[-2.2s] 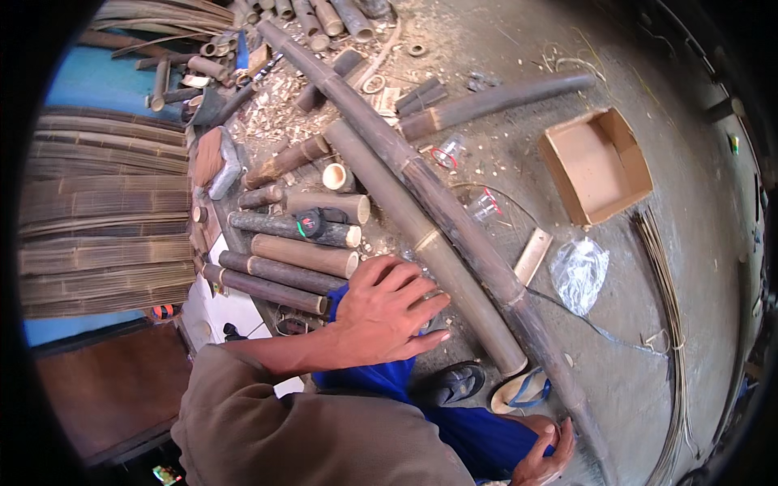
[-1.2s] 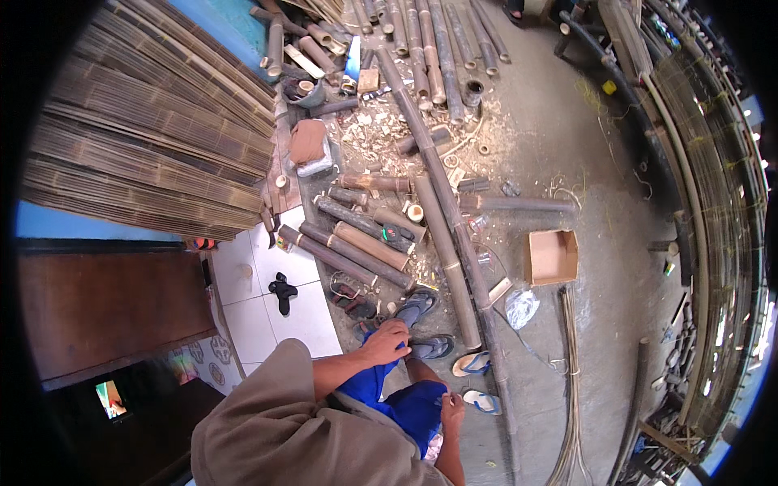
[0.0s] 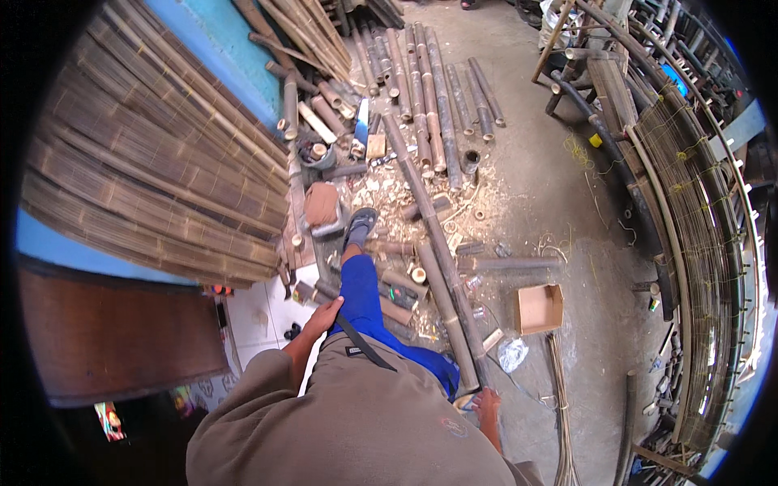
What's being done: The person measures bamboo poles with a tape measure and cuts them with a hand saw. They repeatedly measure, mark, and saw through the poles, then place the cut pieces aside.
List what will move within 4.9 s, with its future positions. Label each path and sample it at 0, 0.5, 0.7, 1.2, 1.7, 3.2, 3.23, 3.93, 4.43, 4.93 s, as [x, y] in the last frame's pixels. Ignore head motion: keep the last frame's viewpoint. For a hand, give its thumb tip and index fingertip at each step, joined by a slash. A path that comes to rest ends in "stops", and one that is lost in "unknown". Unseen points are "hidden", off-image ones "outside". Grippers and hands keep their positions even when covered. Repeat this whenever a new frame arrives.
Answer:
long dark bamboo pole: [447, 265] [447, 265] [447, 265] [447, 265] [447, 265] [458, 303] [457, 304] [450, 270] [436, 229] [422, 195]
green and black tape measure: [399, 295] [399, 295] [399, 295] [399, 295] [399, 295] [399, 295] [399, 295] [408, 308] [406, 229] [397, 199]
left hand: [340, 295]/[340, 306] [318, 176]/[316, 190] [308, 162]/[308, 174] [310, 151]/[309, 158] [363, 143]/[365, 144] [395, 169]/[413, 164] [396, 170]/[414, 166] [401, 176]/[419, 173] [405, 181]/[421, 172] [404, 196]/[403, 205]
right hand: [485, 386]/[480, 389] [416, 311]/[423, 316] [405, 247]/[411, 258] [368, 227]/[374, 237] [358, 244]/[358, 254] [400, 223]/[413, 231] [401, 226]/[413, 234] [402, 304]/[411, 319] [410, 231]/[415, 238] [396, 203]/[405, 209]

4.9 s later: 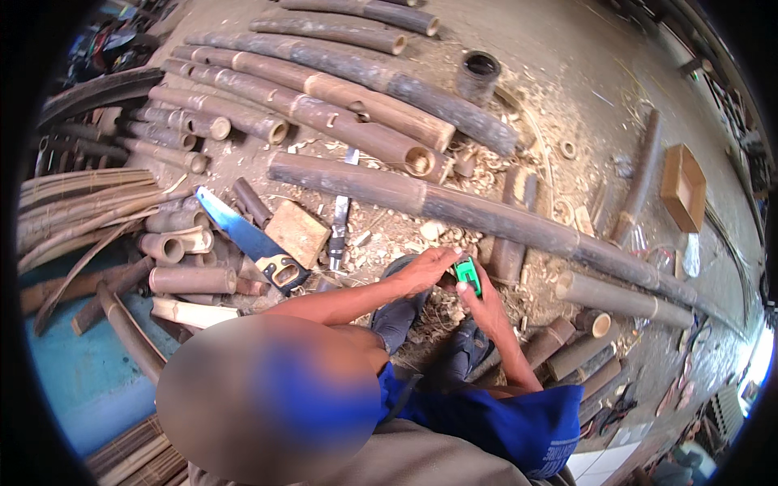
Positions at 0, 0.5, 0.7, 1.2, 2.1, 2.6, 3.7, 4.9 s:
long dark bamboo pole: [535, 231] [535, 231] [535, 231] [535, 231] [535, 231] [535, 231] [556, 232] [563, 238]
green and black tape measure: [467, 276] [461, 282] [468, 277] [558, 248] [586, 261] [585, 261] [569, 217] [568, 307]
left hand: [463, 253]/[468, 263] [462, 265]/[460, 266] [460, 258]/[457, 259] [265, 155]/[264, 161] [385, 153]/[369, 135] [535, 238]/[533, 213] [538, 234]/[551, 199] [524, 232]/[497, 195]
right hand: [465, 280]/[472, 262] [451, 287]/[463, 258] [462, 288]/[472, 253] [560, 260]/[560, 233] [577, 269]/[580, 243] [573, 268]/[579, 242] [559, 224]/[563, 203] [560, 310]/[578, 289]

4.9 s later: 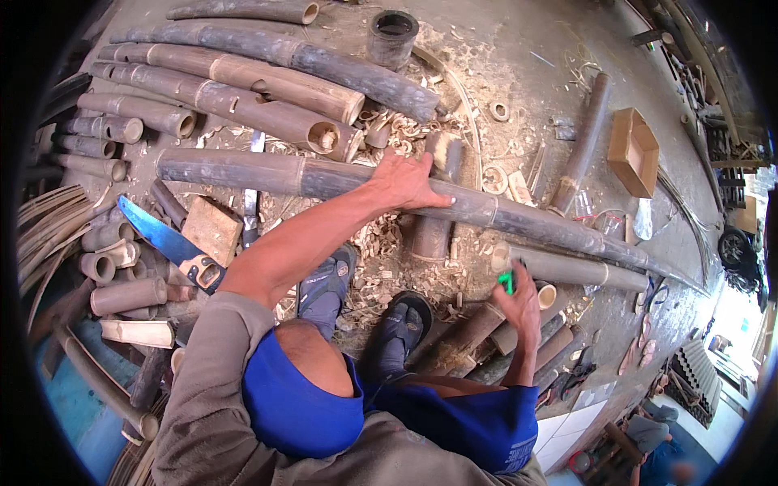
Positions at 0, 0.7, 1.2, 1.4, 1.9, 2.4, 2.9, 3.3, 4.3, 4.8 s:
long dark bamboo pole: [492, 213] [432, 201] [446, 202] [450, 205] [474, 199] [536, 218] [527, 230] [522, 234] [519, 228] [528, 234]
green and black tape measure: [507, 282] [491, 292] [478, 300] stops
hand saw with black and tan handle: [173, 245] [173, 245] [162, 231] [166, 248] [258, 279] [604, 445] [609, 354] [547, 306] [505, 276] [517, 244]
left hand: [450, 205]/[419, 165] [426, 207]/[400, 189] [421, 212]/[400, 182] [421, 213]/[398, 187] [416, 191]/[381, 175] [456, 191]/[421, 165] [482, 222]/[452, 192] [475, 228]/[453, 195] [469, 213]/[445, 195] [468, 227]/[452, 195]
right hand: [498, 285]/[517, 261] [360, 306]/[346, 287] [224, 309]/[216, 289] [212, 309]/[203, 287] [286, 326]/[278, 301] [548, 448]/[559, 424] [565, 412]/[576, 381] [503, 356]/[521, 335] [470, 331]/[493, 309] [484, 293]/[505, 274]

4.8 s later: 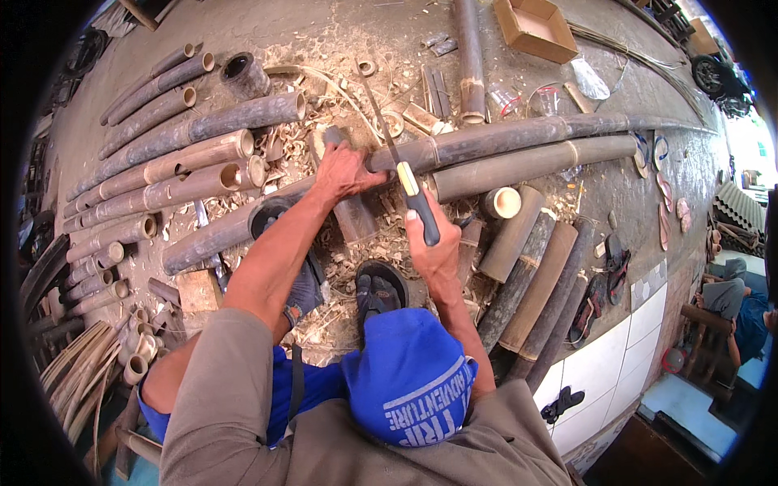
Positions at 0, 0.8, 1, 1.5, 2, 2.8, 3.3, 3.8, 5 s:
hand saw with black and tan handle: [396, 160] [413, 230] [397, 171] [404, 204] [410, 230] [394, 151] [392, 158] [396, 171] [409, 241]
left hand: [384, 179]/[360, 163] [375, 193]/[357, 162] [379, 193]/[364, 160] [378, 193]/[362, 159] [378, 189]/[364, 156] [381, 191]/[366, 158] [375, 190]/[364, 158] [376, 194]/[362, 163] [371, 189]/[357, 159]
right hand: [412, 226]/[426, 197] [431, 305]/[443, 272] [413, 238]/[427, 209] [421, 273]/[433, 243] [429, 294]/[442, 266] [408, 214]/[420, 191] [405, 223]/[421, 198] [409, 246]/[424, 218] [420, 303]/[436, 276]

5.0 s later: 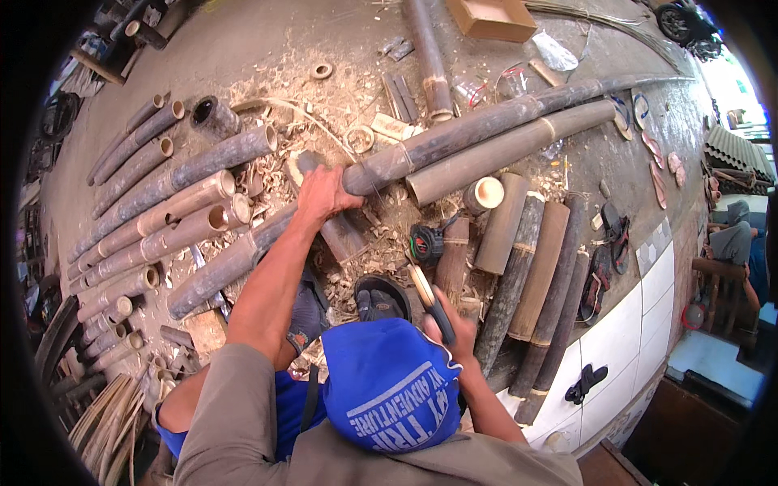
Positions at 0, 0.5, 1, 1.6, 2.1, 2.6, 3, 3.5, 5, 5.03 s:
long dark bamboo pole: [411, 154] [413, 154] [414, 152] [423, 151] [421, 151] [421, 150] [410, 152] [412, 152] [439, 145] [441, 144]
hand saw with black and tan handle: [404, 249] [403, 242] [406, 234] [387, 172] [388, 184] [385, 174] [403, 231] [402, 229] [393, 200] [398, 210]
left hand: [361, 202]/[343, 175] [360, 202]/[342, 177] [361, 201]/[345, 170] [366, 199]/[350, 167] [363, 199]/[348, 165] [363, 199]/[347, 165] [358, 198]/[342, 168] [360, 198]/[342, 167] [426, 171]/[410, 142] [426, 172]/[410, 142]
right hand: [423, 309]/[435, 280] [421, 303]/[432, 274] [416, 295]/[427, 266] [395, 232]/[405, 207] [401, 250]/[410, 224] [396, 241]/[405, 216] [416, 296]/[428, 267] [417, 295]/[428, 265] [391, 253]/[405, 224] [400, 270]/[413, 240]

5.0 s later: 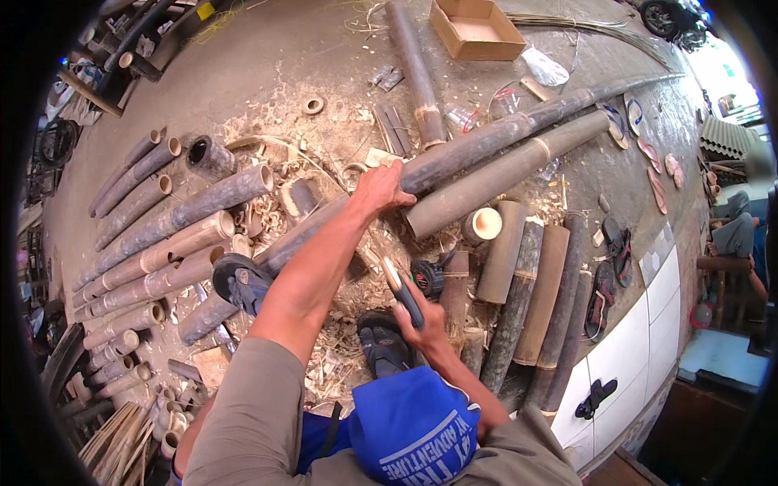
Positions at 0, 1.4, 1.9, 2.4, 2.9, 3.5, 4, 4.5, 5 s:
long dark bamboo pole: [425, 170] [500, 133] [500, 133] [500, 133] [500, 133] [483, 130] [484, 136] [498, 131] [497, 127]
hand saw with black and tan handle: [382, 253] [524, 249] [516, 241] stops
cut length of dark bamboo: hidden [273, 270] [186, 213] [193, 265] [158, 226] [151, 244] stops
left hand: [413, 201]/[394, 171] [247, 315]/[227, 286] [203, 272]/[202, 256] [204, 260]/[219, 252] [179, 227]/[157, 236] [199, 235]/[176, 210] [316, 229]/[300, 189] [378, 226]/[366, 181] [377, 223]/[372, 177]
right hand: [394, 303]/[404, 273] [483, 296]/[512, 270] [283, 320]/[279, 259] [267, 285]/[263, 239] [288, 258]/[281, 221] [371, 221]/[380, 194] [433, 187]/[454, 168] [438, 205]/[471, 191] [425, 208]/[450, 196]

